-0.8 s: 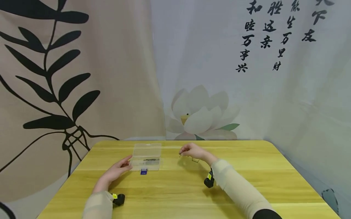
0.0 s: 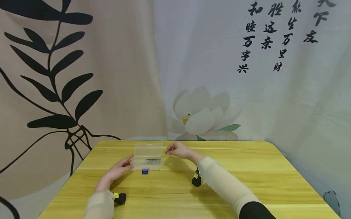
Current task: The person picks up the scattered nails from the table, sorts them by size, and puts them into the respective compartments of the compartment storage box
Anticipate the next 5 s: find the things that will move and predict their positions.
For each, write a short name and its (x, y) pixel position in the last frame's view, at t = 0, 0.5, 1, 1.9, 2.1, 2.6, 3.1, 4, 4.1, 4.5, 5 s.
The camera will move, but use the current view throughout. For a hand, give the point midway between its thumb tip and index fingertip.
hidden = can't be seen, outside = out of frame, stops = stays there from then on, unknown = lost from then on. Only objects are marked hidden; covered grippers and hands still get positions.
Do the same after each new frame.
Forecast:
small dark nail: (166, 153) (158, 155) (155, 159) (154, 162) hidden hidden hidden hidden hidden hidden hidden
right hand: (163, 153) (154, 155) (152, 159) (152, 162) (153, 162) (166, 152) (185, 148) (197, 160) stops

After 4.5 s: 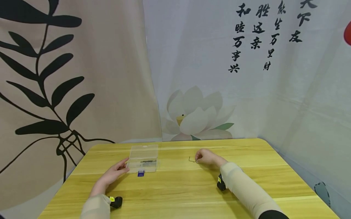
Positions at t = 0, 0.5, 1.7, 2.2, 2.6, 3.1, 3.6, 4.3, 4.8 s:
small dark nail: (196, 161) (195, 160) (184, 148) (177, 149) (171, 151) (161, 157) (154, 161) hidden hidden
right hand: (193, 161) (193, 161) (181, 148) (174, 150) (167, 152) (157, 157) (151, 162) (151, 162) (166, 152)

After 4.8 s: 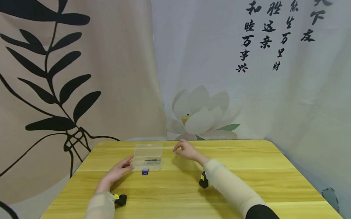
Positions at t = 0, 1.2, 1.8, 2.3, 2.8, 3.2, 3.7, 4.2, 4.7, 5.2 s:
small dark nail: (194, 159) (194, 159) (194, 158) (194, 158) (194, 157) (192, 150) (187, 145) (180, 144) (171, 145) (166, 148)
right hand: (171, 152) (191, 154) (190, 156) (190, 157) (192, 155) (189, 150) (184, 144) (176, 142) (169, 144) (163, 147)

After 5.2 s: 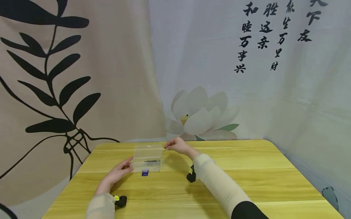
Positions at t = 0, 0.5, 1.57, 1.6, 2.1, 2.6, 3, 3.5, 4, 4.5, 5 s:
small dark nail: (165, 148) (160, 154) (156, 163) (156, 163) hidden hidden hidden hidden hidden hidden hidden
right hand: (163, 148) (157, 153) (154, 163) (154, 163) (161, 159) (183, 153) (193, 155) (194, 160) stops

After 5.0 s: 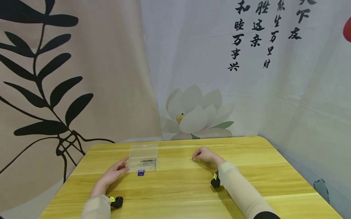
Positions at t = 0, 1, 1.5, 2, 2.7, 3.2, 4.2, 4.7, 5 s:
small dark nail: (192, 159) (188, 148) (179, 148) (174, 148) (164, 152) (157, 155) (151, 159) stops
right hand: (190, 159) (185, 148) (178, 147) (172, 147) (161, 151) (155, 154) (149, 159) stops

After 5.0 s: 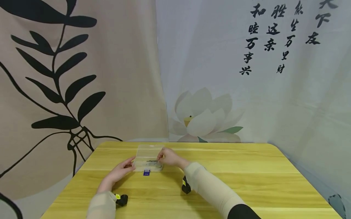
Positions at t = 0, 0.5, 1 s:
right hand: (155, 161) (156, 161) (177, 154)

